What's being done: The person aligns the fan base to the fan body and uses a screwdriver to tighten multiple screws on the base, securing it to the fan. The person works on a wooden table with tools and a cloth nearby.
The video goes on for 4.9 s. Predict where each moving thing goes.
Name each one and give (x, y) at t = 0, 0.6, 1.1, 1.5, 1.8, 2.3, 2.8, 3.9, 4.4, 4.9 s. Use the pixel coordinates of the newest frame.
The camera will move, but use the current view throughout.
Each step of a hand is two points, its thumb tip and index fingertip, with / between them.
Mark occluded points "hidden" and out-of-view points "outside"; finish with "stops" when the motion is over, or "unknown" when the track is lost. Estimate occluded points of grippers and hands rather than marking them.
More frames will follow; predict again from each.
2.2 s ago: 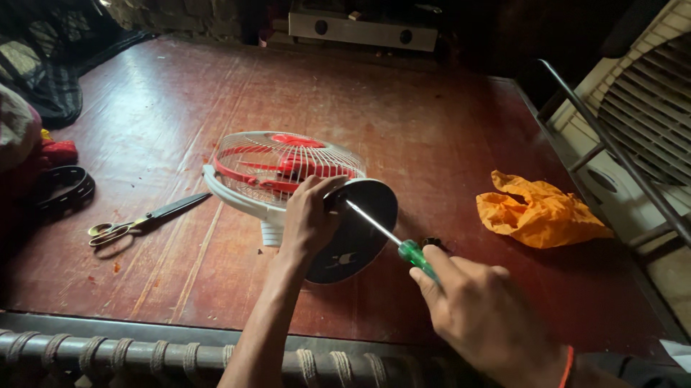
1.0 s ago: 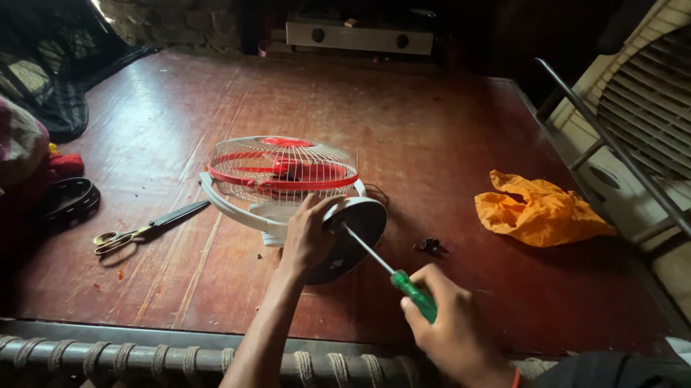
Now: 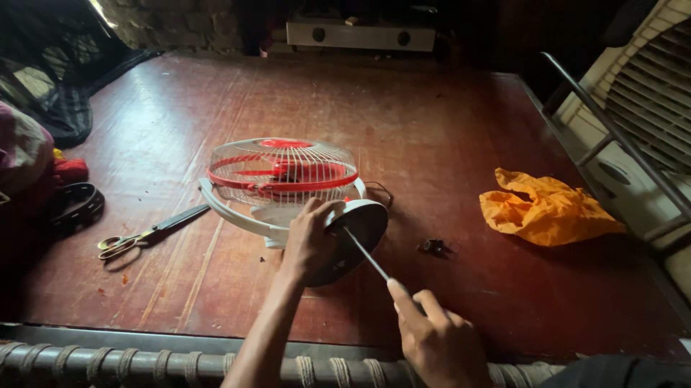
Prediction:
red and white table fan: (288, 198) (287, 196) (285, 190) (284, 192) (283, 189) (288, 184) (291, 188) (299, 180) stops
green-handled screwdriver: hidden (424, 277) (442, 292) (427, 266) (422, 262) (445, 228) stops
small black rubber foot: (430, 246) (430, 246) (430, 246) (430, 246) (430, 246) (428, 236) (414, 237) (396, 191) stops
left hand: (336, 226)/(343, 203) (333, 228)/(336, 209) (336, 232)/(335, 203) (335, 232)/(335, 203) (331, 232)/(333, 204) (335, 232)/(335, 201) (341, 235)/(336, 201) (372, 216)/(374, 206) (371, 218)/(375, 209) (366, 216)/(370, 211)
right hand: (402, 310)/(392, 278) (400, 299)/(389, 290) (431, 323)/(432, 307) (435, 288)/(430, 275) (430, 277)/(433, 276) (430, 252)/(433, 246) (401, 242)/(399, 237) (373, 220)/(375, 215) (383, 216)/(376, 214) (392, 230)/(397, 232)

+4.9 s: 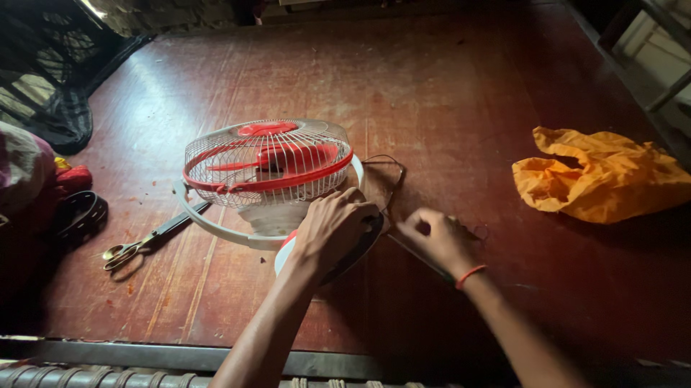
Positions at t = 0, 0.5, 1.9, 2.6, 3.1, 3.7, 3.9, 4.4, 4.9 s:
green-handled screwdriver: (434, 267) (446, 291) (444, 308) (446, 304) (442, 306) (437, 325) (431, 317) (435, 311) (433, 308)
right hand: (405, 228)/(412, 230) (468, 304)/(463, 295) (460, 326)/(463, 314) (460, 317)/(456, 293) (459, 295)/(450, 290) (442, 311)/(443, 300) (443, 310)/(435, 317) (449, 310)/(442, 314) (449, 308)/(440, 318)

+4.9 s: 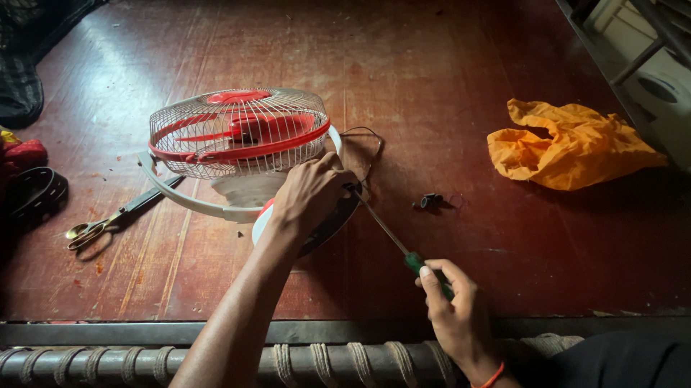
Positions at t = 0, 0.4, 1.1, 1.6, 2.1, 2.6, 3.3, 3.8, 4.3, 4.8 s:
green-handled screwdriver: (403, 249) (407, 249) (410, 243) (414, 243) (413, 245) (416, 240) (412, 244) (416, 242) (413, 238) (413, 236)
left hand: (346, 192)/(350, 186) (345, 190)/(351, 185) (347, 194)/(351, 185) (349, 197)/(350, 188) (347, 193)/(349, 187) (347, 195)/(349, 187) (346, 192)/(350, 186) (351, 195)/(354, 185) (350, 195)/(360, 174) (346, 197)/(352, 184)
right hand: (424, 269)/(416, 279) (420, 274)/(425, 267) (425, 266)/(430, 257) (436, 263)/(436, 259) (446, 254)/(433, 260) (448, 252)/(437, 249) (449, 251)/(433, 257) (447, 254)/(436, 262) (437, 256)/(432, 258) (436, 257)/(439, 258)

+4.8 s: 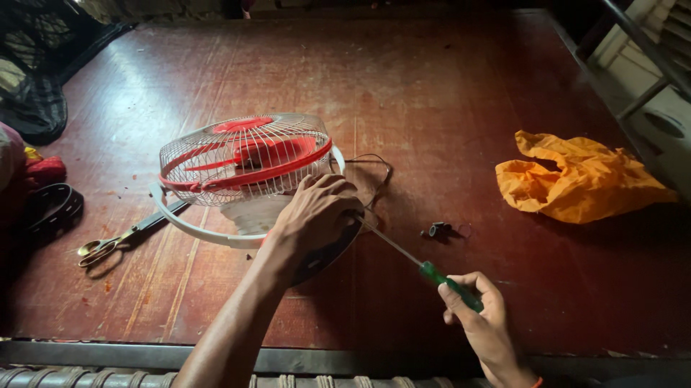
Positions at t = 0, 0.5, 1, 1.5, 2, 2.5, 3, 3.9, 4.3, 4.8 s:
left hand: (352, 221)/(359, 209) (349, 220)/(358, 210) (348, 219)/(356, 209) (348, 219)/(356, 211) (349, 220)/(356, 211) (349, 219)/(353, 210) (350, 216)/(356, 198) (346, 216)/(345, 209) stops
right hand: (441, 284)/(444, 285) (438, 286)/(444, 278) (456, 282)/(447, 280) (456, 277)/(443, 274) (447, 282)/(444, 286) (435, 290)/(439, 276) (430, 291)/(431, 279) (427, 288)/(433, 268) (439, 274)/(435, 278) (424, 288)/(430, 275)

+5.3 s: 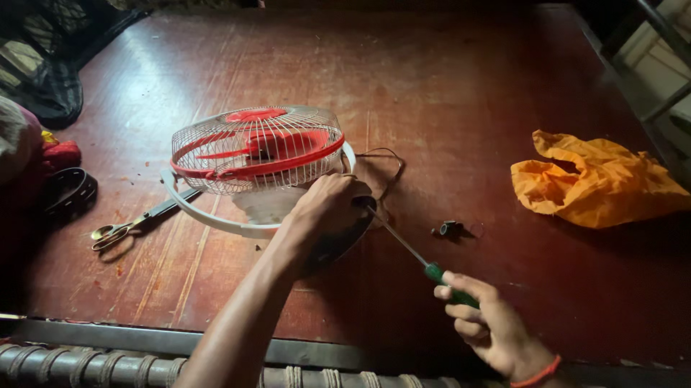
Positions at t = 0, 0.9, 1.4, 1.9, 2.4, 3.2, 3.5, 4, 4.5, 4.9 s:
left hand: (364, 211)/(362, 208) (362, 210)/(360, 204) (360, 212)/(358, 204) (374, 225)/(372, 172) (362, 215)/(366, 195) (362, 208)/(362, 199) (362, 215)/(360, 207) (361, 218)/(368, 213) (360, 217)/(360, 215) (358, 219)/(362, 211)
right hand: (449, 285)/(446, 283) (440, 290)/(444, 275) (452, 276)/(449, 282) (451, 271)/(448, 275) (442, 280)/(445, 258) (447, 271)/(451, 273) (445, 283)/(446, 281) (451, 280)/(440, 286) (442, 292)/(448, 279) (446, 289)/(455, 282)

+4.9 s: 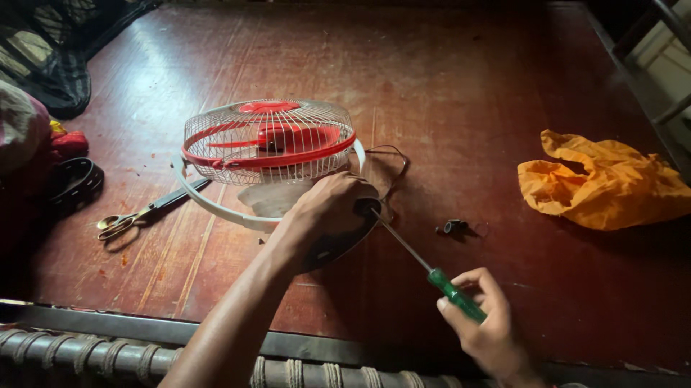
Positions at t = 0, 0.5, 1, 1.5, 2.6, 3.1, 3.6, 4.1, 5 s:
green-handled screwdriver: (428, 267) (422, 272) (424, 269) (424, 272) (427, 265) (424, 269) (421, 272) (436, 294) (433, 267)
left hand: (362, 215)/(366, 208) (363, 216)/(365, 207) (359, 215)/(364, 208) (360, 214)/(364, 206) (361, 216)/(364, 207) (360, 214)/(364, 206) (362, 215)/(366, 207) (366, 212)/(365, 189) (367, 204)/(362, 184)
right hand: (450, 288)/(459, 280) (457, 285)/(440, 291) (450, 288)/(447, 294) (440, 291)/(448, 284) (434, 295)/(446, 271) (439, 294)/(449, 279) (440, 287)/(436, 286) (448, 311)/(450, 298) (435, 231)/(433, 230)

